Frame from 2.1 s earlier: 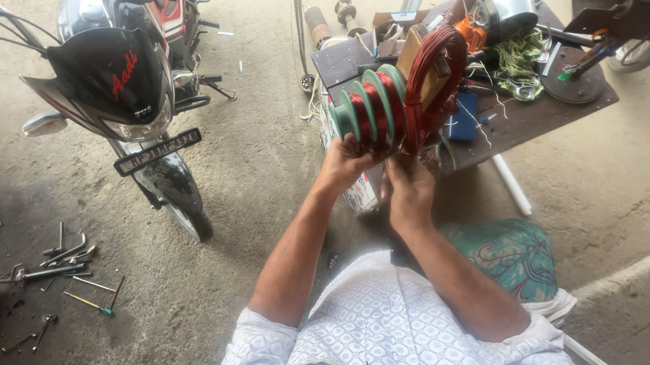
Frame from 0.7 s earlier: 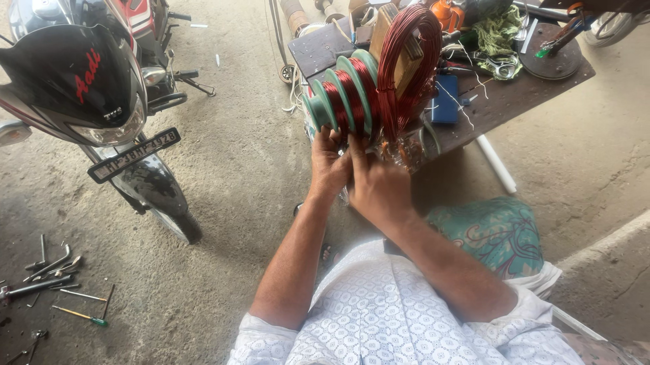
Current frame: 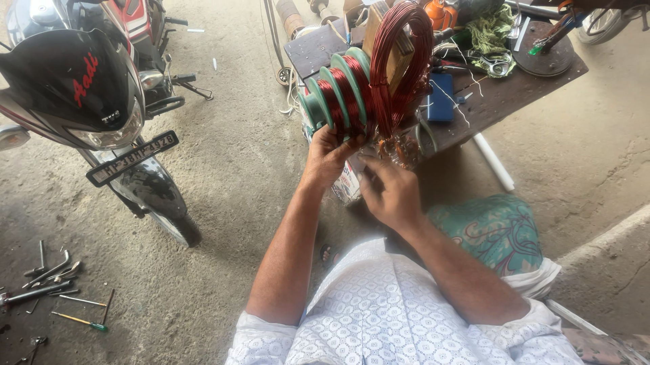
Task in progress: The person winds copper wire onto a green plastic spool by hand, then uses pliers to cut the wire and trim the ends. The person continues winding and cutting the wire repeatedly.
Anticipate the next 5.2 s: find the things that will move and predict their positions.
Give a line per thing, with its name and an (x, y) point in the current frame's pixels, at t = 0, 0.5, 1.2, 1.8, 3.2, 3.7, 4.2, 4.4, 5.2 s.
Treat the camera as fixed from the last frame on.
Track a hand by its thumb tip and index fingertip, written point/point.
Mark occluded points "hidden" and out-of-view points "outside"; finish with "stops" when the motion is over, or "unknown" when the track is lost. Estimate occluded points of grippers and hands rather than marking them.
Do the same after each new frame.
dark-handled pliers: (426, 135) (426, 135) (426, 135) (437, 129) (307, 146) (293, 152) (277, 139) (278, 142) (265, 145)
left hand: (363, 139)/(362, 126) (361, 138)/(358, 124) (361, 138)/(359, 125) (368, 136)/(366, 121) (338, 130)/(337, 117) (339, 128)/(339, 110) (340, 125)/(339, 111) (344, 125)/(341, 113) (348, 125)/(347, 112)
right hand: (361, 174)/(361, 153) (361, 175)/(361, 157) (428, 159)/(433, 161) (430, 147)/(433, 148) (364, 167)/(367, 184) (351, 178)/(350, 185) (354, 171)/(355, 178) (356, 167)/(356, 176) (348, 173)/(347, 182)

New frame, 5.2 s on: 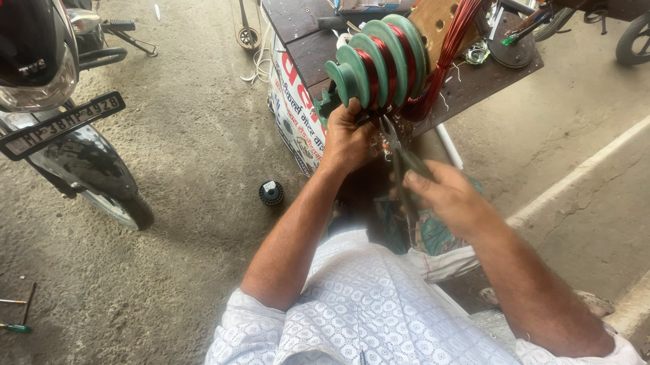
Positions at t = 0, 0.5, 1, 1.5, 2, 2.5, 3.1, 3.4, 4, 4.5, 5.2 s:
dark-handled pliers: (402, 158) (408, 155) (402, 157) (397, 155) (400, 155) (383, 161) (386, 191) (387, 148) (387, 137) (387, 128) (387, 128)
short piece of thin copper wire: hidden hidden hidden hidden hidden hidden hidden hidden hidden (392, 89) (412, 220)
left hand: (380, 120)/(379, 105) (381, 120)/(382, 108) (381, 121)/(383, 103) (377, 120)/(377, 103) (377, 118)/(376, 105) (371, 118)/(372, 109) (345, 130)/(341, 125) (342, 128)/(334, 114) (331, 236)/(324, 230) (355, 233)/(349, 226) (413, 227)/(406, 224)
right hand: (410, 174)/(399, 181) (410, 171)/(405, 182) (406, 179)/(395, 180) (404, 176)/(395, 177) (405, 174)/(403, 185) (379, 189)/(387, 192) (413, 205)/(408, 197) (396, 160)/(401, 156) (359, 74)/(357, 67) (396, 87)/(397, 84) (422, 225)/(414, 219)

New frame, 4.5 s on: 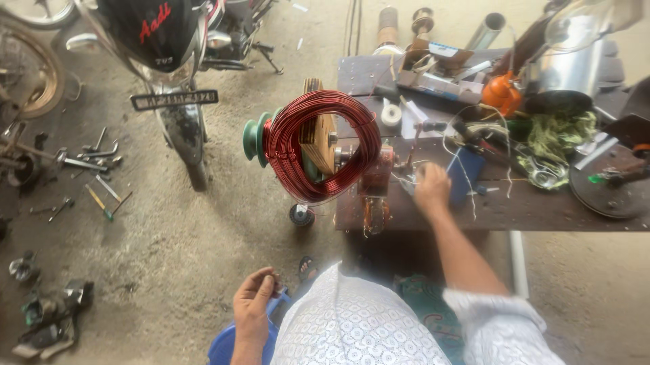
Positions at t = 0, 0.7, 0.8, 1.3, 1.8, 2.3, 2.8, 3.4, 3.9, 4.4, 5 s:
short piece of thin copper wire: (414, 172) (279, 294) (269, 286) (246, 250) (234, 199) (242, 180) (265, 173) (253, 181) (252, 181) (247, 186) (265, 184)
left hand: (271, 279)/(273, 270) (277, 301)/(280, 294) (267, 288)/(267, 289) (246, 260)/(251, 255) (211, 194)/(207, 191) (213, 184)/(222, 176) (231, 166)/(238, 162) (242, 181)/(241, 175) (233, 181)/(230, 166) (245, 178)/(233, 177) (250, 180)/(248, 167)
right hand: (418, 172)/(422, 170) (279, 304)/(274, 292) (272, 295)/(271, 286) (252, 259)/(245, 246) (260, 224)/(264, 220) (274, 191)/(274, 189) (296, 185)/(296, 178) (263, 193)/(263, 189) (268, 192)/(268, 187) (256, 199)/(259, 192) (277, 201)/(279, 194)

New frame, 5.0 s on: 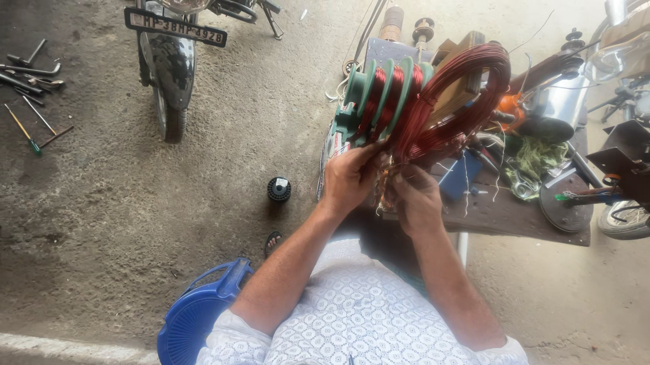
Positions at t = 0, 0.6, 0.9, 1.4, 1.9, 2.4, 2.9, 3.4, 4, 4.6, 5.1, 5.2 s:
dark-handled pliers: (421, 176) (421, 176) (421, 176) (421, 176) (421, 176) (421, 176) (421, 176) (421, 176) (421, 176) (421, 176) (396, 179) (400, 180)
short piece of thin copper wire: (391, 160) (387, 167) (387, 160) (365, 153) (353, 146) (354, 146) (345, 140) (341, 140) (342, 140) hidden hidden hidden
left hand: (381, 156)/(384, 143) (388, 152)/(378, 152) (379, 163)/(377, 138) (356, 150)/(357, 130) (344, 148)/(342, 134) (347, 154)/(345, 127) (335, 134)/(350, 132) (331, 135)/(328, 121) (336, 140)/(334, 117) (330, 138)/(333, 129) (338, 145)/(338, 131) (340, 146)/(343, 134)
right hand: (398, 178)/(395, 170) (397, 181)/(392, 177) (397, 176)/(394, 170) (373, 169)/(371, 151) (368, 159)/(365, 150) (360, 159)/(358, 148) (357, 154)/(354, 150) (351, 153)/(348, 149) (342, 162)/(337, 152) (385, 181)/(388, 181) (393, 191)/(403, 183) (394, 189)/(406, 184)

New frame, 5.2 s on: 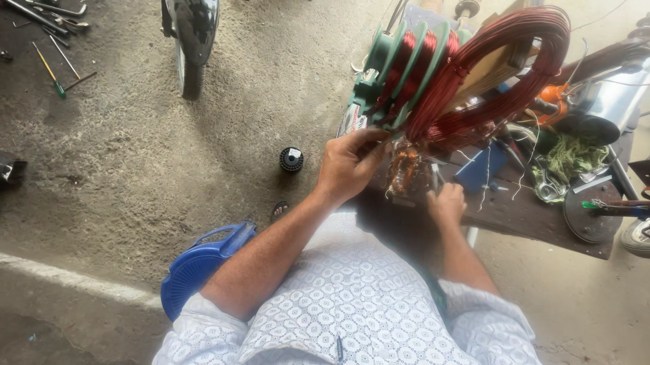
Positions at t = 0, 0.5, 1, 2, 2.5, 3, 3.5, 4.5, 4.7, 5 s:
dark-handled pliers: (437, 182) (417, 191) (403, 171) (428, 177) (451, 193) (449, 235) (489, 251) (346, 184) (340, 174) (336, 168)
short piece of thin copper wire: hidden hidden (381, 155) (408, 162) hidden hidden hidden (321, 172) (315, 163) (312, 154)
left hand: (384, 146)/(388, 133) (390, 150)/(390, 141) (378, 164)/(380, 153) (403, 177)/(408, 168) (443, 212)/(444, 203) (399, 230)/(398, 225) (465, 211)/(445, 212) (318, 174)/(326, 171) (318, 169)/(325, 167) (322, 170)/(327, 172)
right hand: (429, 192)/(443, 188) (411, 218)/(407, 202) (398, 192)/(395, 178) (423, 195)/(418, 188) (438, 205)/(435, 185) (438, 250)/(434, 241) (472, 268)/(466, 254) (346, 208)/(350, 187) (342, 201)/(346, 180) (340, 197)/(347, 182)

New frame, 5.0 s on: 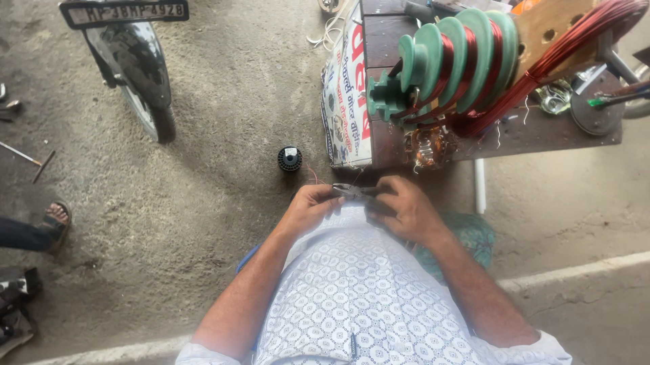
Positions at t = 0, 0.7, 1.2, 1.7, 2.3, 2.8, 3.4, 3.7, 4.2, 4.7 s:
dark-handled pliers: (364, 197) (366, 201) (431, 210) (476, 147) (451, 119) hidden hidden hidden (560, 147) hidden
small silver spanner: (499, 123) (499, 123) (499, 123) (499, 123) (499, 123) (499, 123) (547, 109) (571, 102) outside (447, 48)
short piece of thin copper wire: (327, 189) (324, 173) hidden hidden hidden hidden hidden hidden hidden hidden
left hand: (344, 200)/(347, 200) (326, 186)/(333, 179) (279, 151)/(279, 148) (392, 118)/(391, 112) (458, 112)/(429, 97) (468, 176)/(461, 181) (460, 209)/(453, 207) (450, 214)/(442, 214) (499, 193)/(490, 179) (368, 115)/(372, 112)
right hand: (371, 220)/(372, 204) (370, 223)/(376, 218) (438, 231)/(427, 216) (474, 160)/(472, 165) (450, 132)/(452, 122) (462, 130)/(464, 121) (463, 146)/(463, 143) (464, 124)/(464, 123) (514, 202)/(502, 197) (492, 123)/(489, 119)

